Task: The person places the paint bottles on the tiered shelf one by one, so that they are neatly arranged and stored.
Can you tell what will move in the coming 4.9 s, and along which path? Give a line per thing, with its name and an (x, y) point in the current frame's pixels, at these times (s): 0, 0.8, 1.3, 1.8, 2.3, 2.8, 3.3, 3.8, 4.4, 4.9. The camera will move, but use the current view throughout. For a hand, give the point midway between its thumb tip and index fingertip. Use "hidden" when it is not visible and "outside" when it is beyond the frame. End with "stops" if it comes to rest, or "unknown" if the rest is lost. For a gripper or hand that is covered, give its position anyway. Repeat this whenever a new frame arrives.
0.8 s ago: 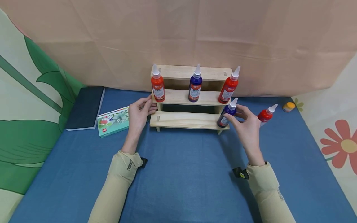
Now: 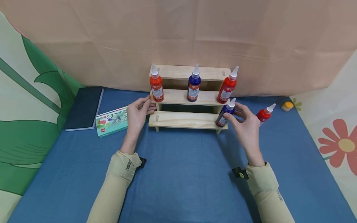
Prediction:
right hand: (227, 107) (259, 100) (270, 101) (272, 102) (268, 106) (265, 109) stops

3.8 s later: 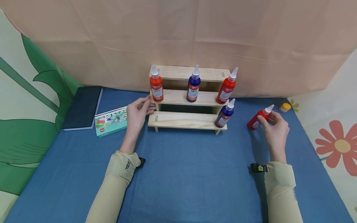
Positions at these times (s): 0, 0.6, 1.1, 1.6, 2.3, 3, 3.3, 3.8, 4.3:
red paint bottle: (259, 118) (259, 119) (259, 118) (263, 114) (264, 112) (256, 114) (250, 115) (234, 117) (221, 118)
right hand: (261, 111) (262, 112) (263, 110) (268, 105) (269, 103) (262, 104) (256, 104) (239, 108) (224, 110)

